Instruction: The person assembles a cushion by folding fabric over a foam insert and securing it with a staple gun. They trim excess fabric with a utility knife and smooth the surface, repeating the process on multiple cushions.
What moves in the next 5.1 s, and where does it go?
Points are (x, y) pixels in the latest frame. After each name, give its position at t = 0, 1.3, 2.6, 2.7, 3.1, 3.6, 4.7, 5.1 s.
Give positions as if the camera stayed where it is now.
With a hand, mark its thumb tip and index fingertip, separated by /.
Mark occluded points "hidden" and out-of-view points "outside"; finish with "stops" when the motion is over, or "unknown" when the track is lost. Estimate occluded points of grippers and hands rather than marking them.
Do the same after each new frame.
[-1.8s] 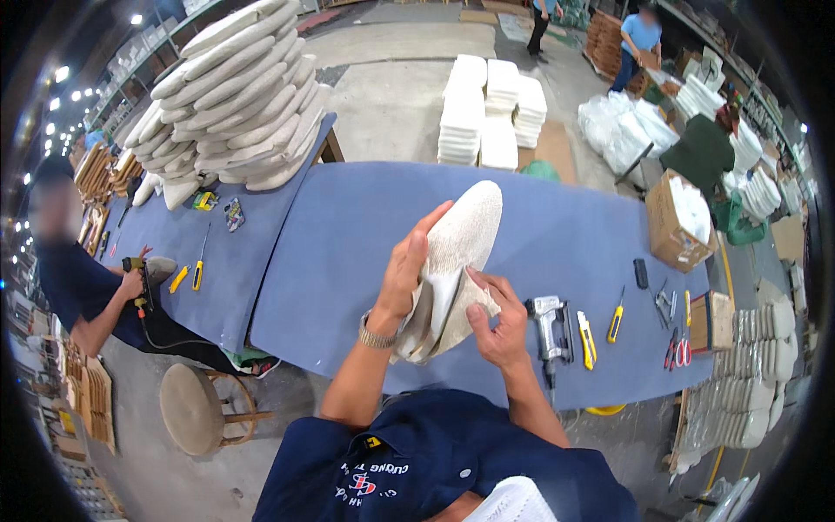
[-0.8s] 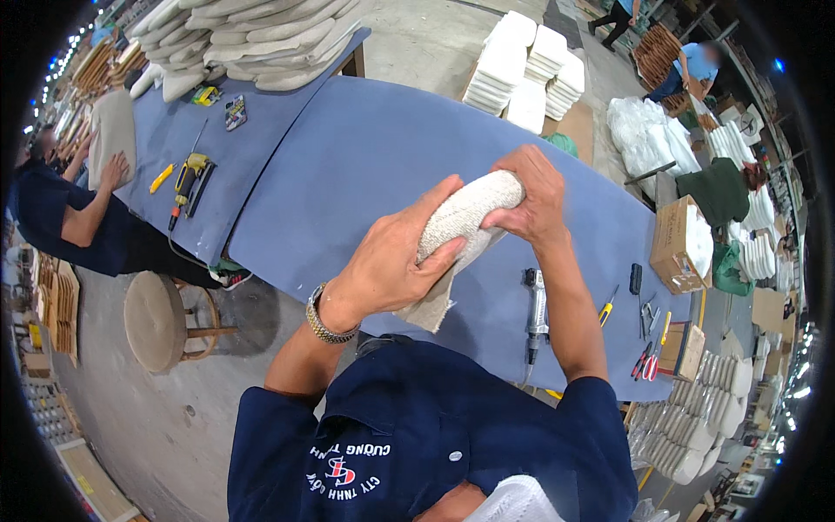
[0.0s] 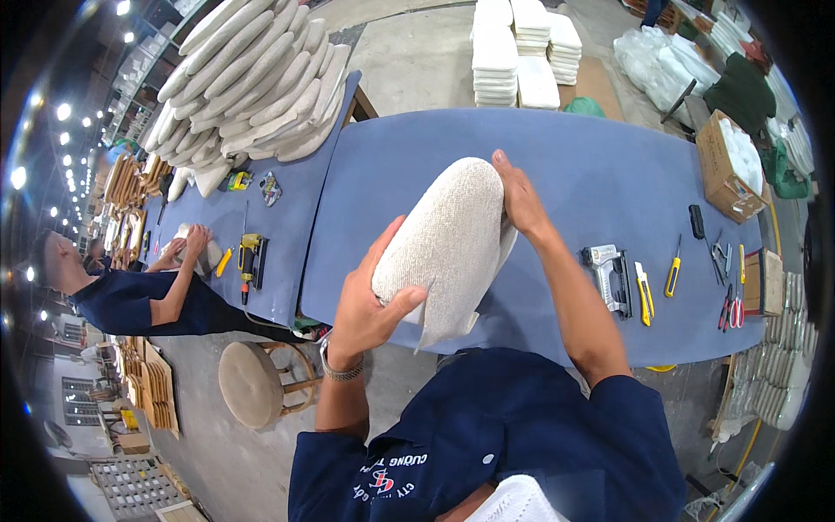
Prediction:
beige fabric-covered cushion: (446, 251) (508, 244) (492, 258) (481, 247) (481, 237) (497, 248) (496, 220) (494, 217)
left hand: (426, 288)/(399, 222) (487, 268)/(487, 237) (478, 163)/(493, 173) (480, 164)/(495, 172) (492, 171)/(505, 174) (482, 180)/(509, 186) (517, 162)/(513, 184) (518, 163)/(521, 185)
right hand: (496, 149)/(485, 188) (559, 166)/(555, 135) (499, 154)/(504, 161) (503, 154)/(503, 163) (527, 167)/(524, 175) (560, 191)/(555, 201) (522, 162)/(522, 170) (523, 172)/(519, 181)

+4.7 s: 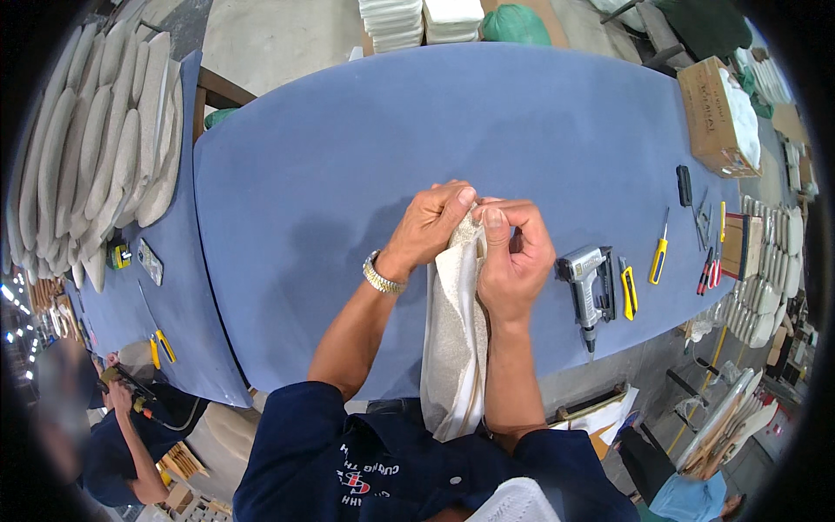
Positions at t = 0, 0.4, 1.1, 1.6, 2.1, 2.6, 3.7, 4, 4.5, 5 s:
beige fabric-covered cushion: (455, 320) (453, 320) (408, 318) (447, 321) (468, 325) (475, 319) (473, 314) (472, 311) (471, 308) (461, 290)
silver pneumatic staple gun: (588, 290) (588, 290) (588, 290) (588, 290) (588, 290) (588, 290) (571, 288) (570, 289) (570, 294) (560, 275)
left hand: (471, 189)/(465, 218) (472, 187)/(478, 216) (369, 235)/(387, 217) (432, 257)/(457, 235) (508, 218)/(520, 200) (520, 237)/(522, 195) (506, 260)/(527, 191) (510, 265)/(528, 190) (514, 267)/(525, 187) (503, 230)/(525, 190)
right hand: (488, 210)/(487, 221) (495, 241)/(485, 248) (419, 211)/(412, 218) (498, 226)/(488, 238) (534, 246)/(522, 256) (538, 257)/(531, 261) (566, 309)/(557, 241) (566, 319)/(556, 243) (571, 310)/(551, 248) (559, 291)/(534, 225)

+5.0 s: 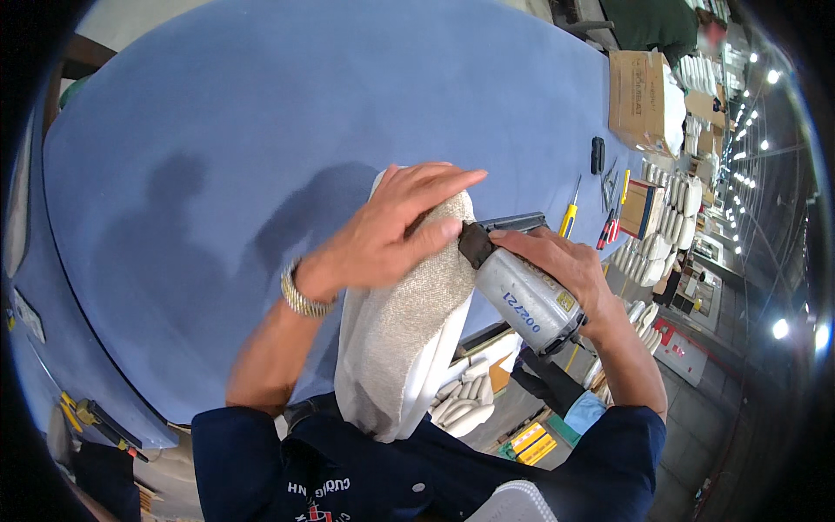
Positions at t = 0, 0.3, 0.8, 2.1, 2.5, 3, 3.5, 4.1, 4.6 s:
beige fabric-covered cushion: (404, 311) (394, 311) (398, 311) (400, 313) (388, 306) (547, 431) (559, 406) (466, 475) (454, 449)
silver pneumatic staple gun: (519, 284) (508, 287) (516, 271) (501, 239) (485, 225) (493, 283) stops
left hand: (453, 233)/(477, 180) (479, 179)/(452, 213) (498, 161)/(454, 208) (466, 133)/(436, 176) (445, 138)/(393, 144) (584, 468)/(576, 467) (568, 414)/(564, 404) outside outside
right hand: (515, 299)/(496, 232) (507, 303)/(483, 235) (510, 300)/(485, 212) (496, 270)/(483, 191) (478, 236)/(495, 205) (596, 289)/(612, 247) (686, 340)/(660, 320) (442, 484)/(578, 450) outside/(518, 305)

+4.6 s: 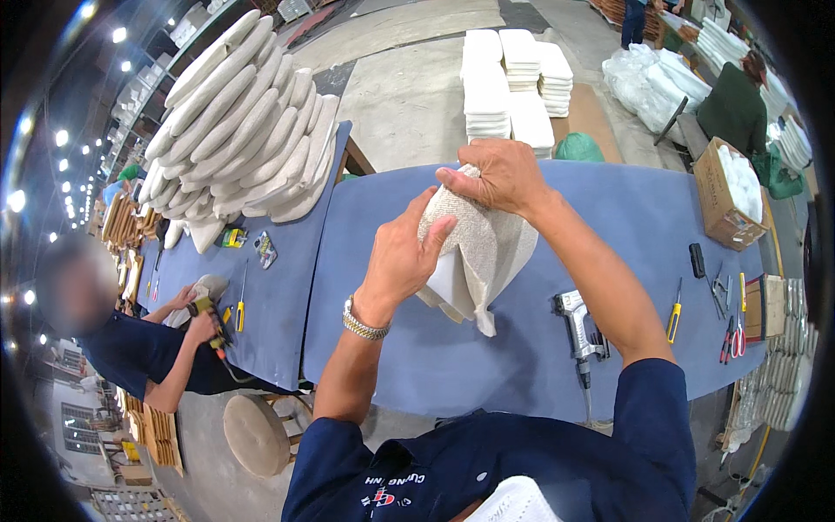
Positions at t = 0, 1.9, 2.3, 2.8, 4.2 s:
beige fabric-covered cushion: (475, 245) (485, 380) (483, 365) (468, 303) (486, 320)
left hand: (453, 220)/(435, 190) (439, 355)/(462, 306) (446, 326)/(445, 289) (465, 335)/(464, 313) (447, 314)/(414, 284)
right hand: (438, 178)/(475, 174) (489, 342)/(490, 295) (496, 335)/(488, 291) (500, 296)/(492, 285) (528, 364)/(524, 324)

